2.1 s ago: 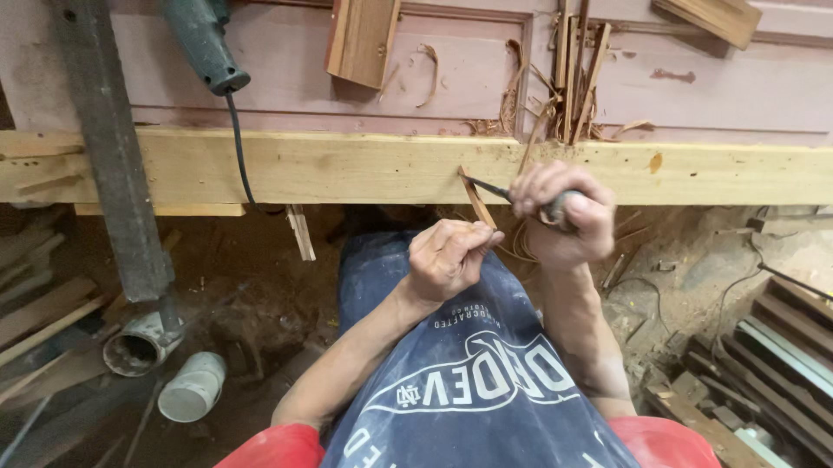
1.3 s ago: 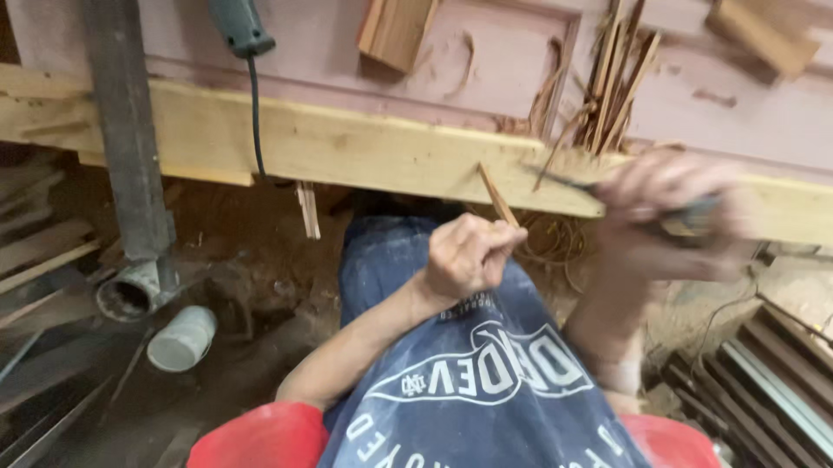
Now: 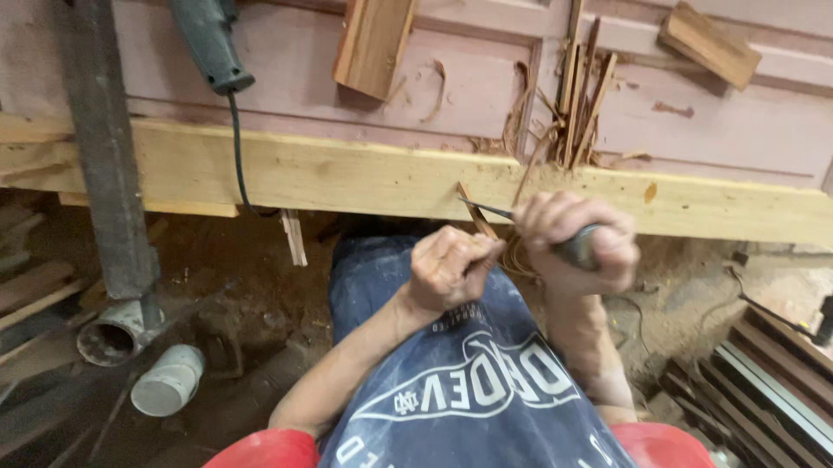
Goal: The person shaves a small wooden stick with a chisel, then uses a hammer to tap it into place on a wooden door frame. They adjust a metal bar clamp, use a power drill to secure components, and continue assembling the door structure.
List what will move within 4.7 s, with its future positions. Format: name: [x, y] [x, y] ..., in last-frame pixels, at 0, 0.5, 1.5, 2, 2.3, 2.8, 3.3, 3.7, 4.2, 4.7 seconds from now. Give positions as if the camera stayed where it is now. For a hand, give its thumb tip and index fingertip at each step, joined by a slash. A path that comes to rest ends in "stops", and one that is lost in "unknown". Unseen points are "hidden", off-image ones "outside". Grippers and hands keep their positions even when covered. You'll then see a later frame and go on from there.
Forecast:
small wooden stick: [478, 216] [485, 228] [486, 221] [488, 217] [490, 214] [486, 225] [491, 214] [487, 229] [493, 231] [499, 234]
wide-blade chisel: [536, 227] [541, 214] [532, 208] [530, 199] [525, 212] [538, 233] [517, 196] [509, 211] [543, 235] [533, 222]
left hand: [503, 243]/[488, 248] [507, 253]/[492, 255] [501, 249]/[493, 252] [504, 252]/[490, 255] [503, 252]/[491, 254] [485, 252]/[493, 249] [488, 254]/[496, 250] [497, 259]/[500, 256] [500, 265]/[502, 257] [488, 274]/[507, 260]
right hand: [635, 242]/[575, 241] [595, 207]/[560, 208] [585, 205]/[557, 208] [591, 196]/[564, 201] [557, 233]/[537, 244] [597, 270]/[571, 279] [575, 222]/[546, 232] [548, 213]/[527, 222] [582, 246]/[559, 268] [582, 266]/[548, 271]

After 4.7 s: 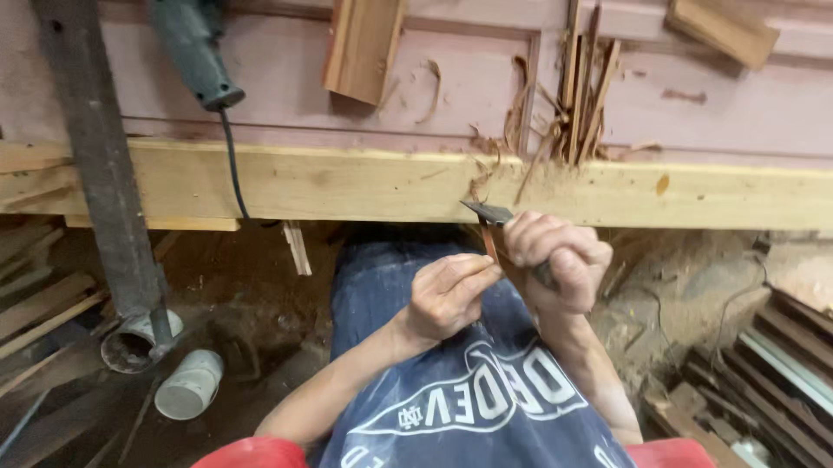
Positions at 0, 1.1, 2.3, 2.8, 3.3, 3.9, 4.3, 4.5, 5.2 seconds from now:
small wooden stick: [488, 239] [484, 217] [494, 234] [502, 243] [505, 247] [511, 254] [509, 255] [515, 250] [341, 159]
wide-blade chisel: [514, 229] [540, 265] [525, 227] [520, 239] [535, 220] [535, 237] [531, 236] [524, 237] [493, 108]
left hand: [480, 279]/[496, 265] [481, 269]/[497, 263] [476, 280]/[494, 271] [487, 273]/[503, 269] [519, 295]/[512, 284] [506, 289]/[515, 288] [502, 290]/[512, 289] [508, 281]/[524, 281] [265, 144]/[263, 128]
right hand: [563, 271]/[533, 277] [592, 296]/[573, 321] [549, 232]/[529, 253] [554, 261]/[532, 270] [574, 225]/[549, 234] [572, 258]/[547, 268] [570, 276]/[548, 281] [558, 250]/[538, 260] [421, 122]/[426, 110]

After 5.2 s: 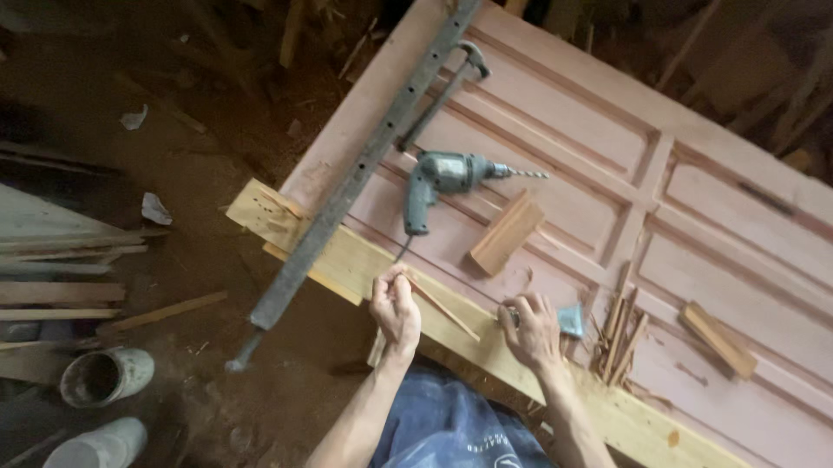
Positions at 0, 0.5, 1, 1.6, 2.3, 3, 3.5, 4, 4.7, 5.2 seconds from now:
small wooden stick: [440, 307] [427, 280] [315, 287] [164, 282] [193, 136] [337, 74] [370, 79] [380, 86] stops
wide-blade chisel: [547, 319] [441, 286] stops
claw hammer: [442, 96] [442, 96] [442, 96] [442, 96] [442, 96] [386, 92] [316, 52] outside outside outside
left hand: [400, 277]/[403, 269] [394, 270]/[399, 265] [288, 302]/[298, 294] [133, 299]/[141, 280] [165, 135]/[187, 129] [328, 55]/[333, 60] [364, 62]/[370, 60] stops
right hand: [502, 307]/[507, 301] [432, 300]/[427, 308] [375, 350]/[373, 363] [247, 344]/[250, 351] [214, 169]/[216, 174] [381, 144]/[392, 151] [305, 123]/[322, 129] [298, 73]/[311, 83] [319, 34]/[337, 47] [329, 41]/[343, 51]

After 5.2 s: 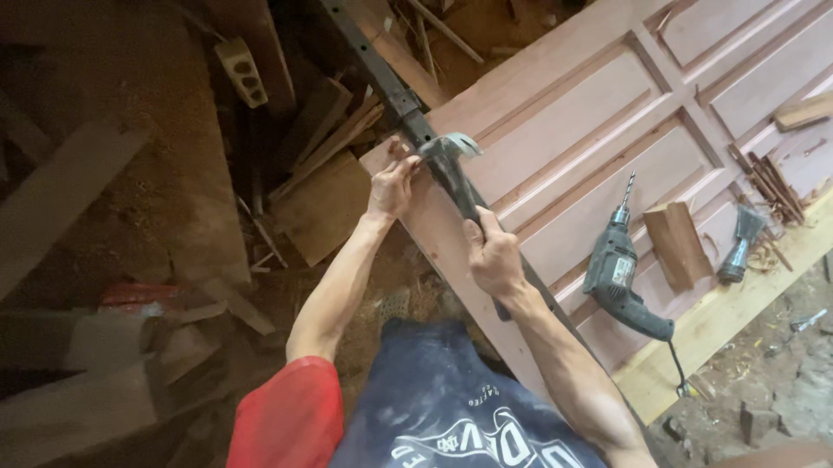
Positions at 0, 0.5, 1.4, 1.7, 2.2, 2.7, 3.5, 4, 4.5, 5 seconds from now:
small wooden stick: [414, 161] [411, 144] stops
claw hammer: [471, 214] [502, 186] [471, 192] [645, 143] [651, 136] [629, 111] [652, 66] [584, 78] [505, 214] [551, 247]
left hand: [412, 171]/[419, 160] [412, 191]/[399, 168] [415, 205]/[394, 177] [416, 203]/[394, 175] [415, 204]/[395, 176] [412, 205]/[392, 176] [409, 206]/[390, 176] [409, 204]/[391, 171] [412, 209]/[397, 178] [420, 187]/[407, 155]
right hand: [473, 228]/[476, 213] [502, 206]/[504, 195] [474, 184]/[466, 183] [558, 156]/[540, 158] [580, 141]/[555, 164] [531, 156]/[520, 163] [651, 83]/[621, 103] [586, 111]/[552, 147] [500, 215]/[498, 227] [544, 288]/[553, 283]

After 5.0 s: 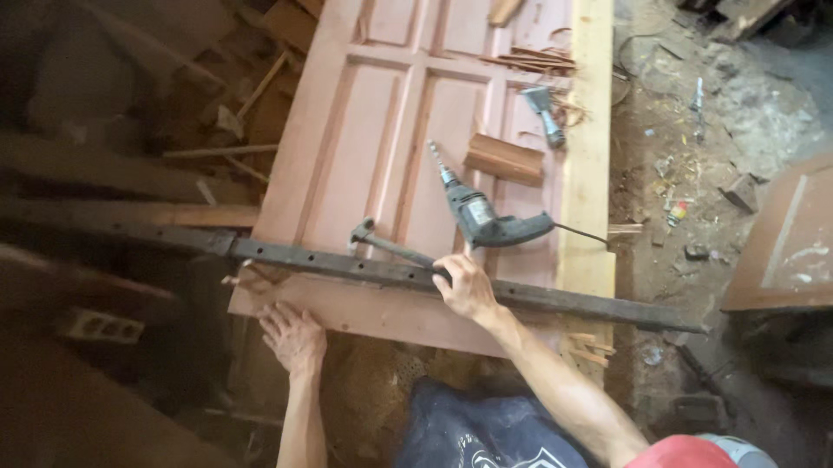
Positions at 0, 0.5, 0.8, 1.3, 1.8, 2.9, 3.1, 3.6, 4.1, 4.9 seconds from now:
claw hammer: [401, 251] [433, 274] stops
long metal bar clamp: [410, 277] [410, 277] [410, 277] [410, 277] [391, 327] [399, 336] [379, 352] [401, 337] [406, 323] [368, 290]
left hand: [305, 309]/[277, 301] [443, 312]/[425, 304] [518, 336]/[514, 330] [581, 338]/[575, 314] [598, 357]/[592, 312] [601, 342]/[599, 343] [591, 346]/[591, 337] [599, 349]/[600, 335] [597, 349]/[596, 345] [581, 324]/[584, 320]
right hand: [435, 276]/[438, 265] [551, 295]/[548, 288] [602, 303]/[598, 299] [684, 342]/[675, 346] [634, 319]/[622, 325] [604, 319]/[607, 322] [591, 307]/[592, 315] [662, 273]/[667, 282] [707, 428]/[719, 427] [570, 369]/[563, 351]

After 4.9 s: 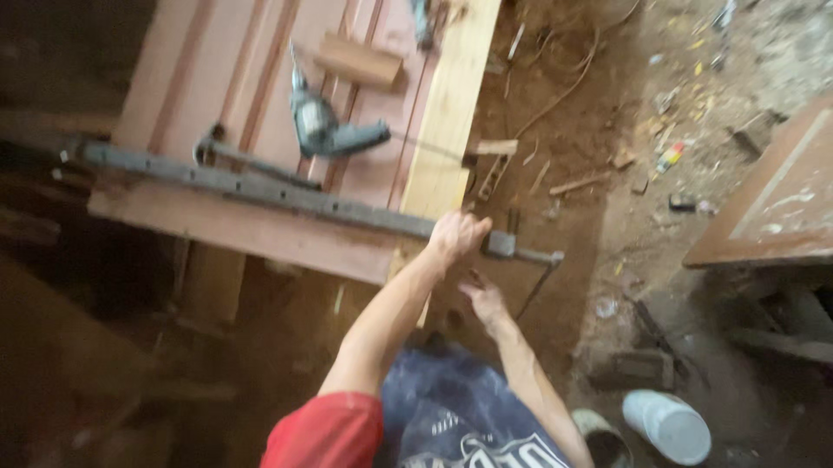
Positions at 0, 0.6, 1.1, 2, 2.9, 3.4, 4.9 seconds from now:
long metal bar clamp: [299, 200] [302, 178] [305, 168] [295, 198] [311, 233] [324, 221] [328, 230]
left hand: [476, 236]/[480, 232] [460, 228]/[472, 211] [463, 221]/[477, 202] [455, 228]/[465, 214] [468, 286]/[481, 256] [461, 265]/[465, 243] [465, 272]/[468, 251]
right hand: [462, 282]/[469, 265] [443, 243]/[443, 236] [443, 237]/[441, 229] [578, 181]/[549, 192] [450, 288]/[447, 282] [466, 273]/[450, 269] [453, 286]/[449, 284]

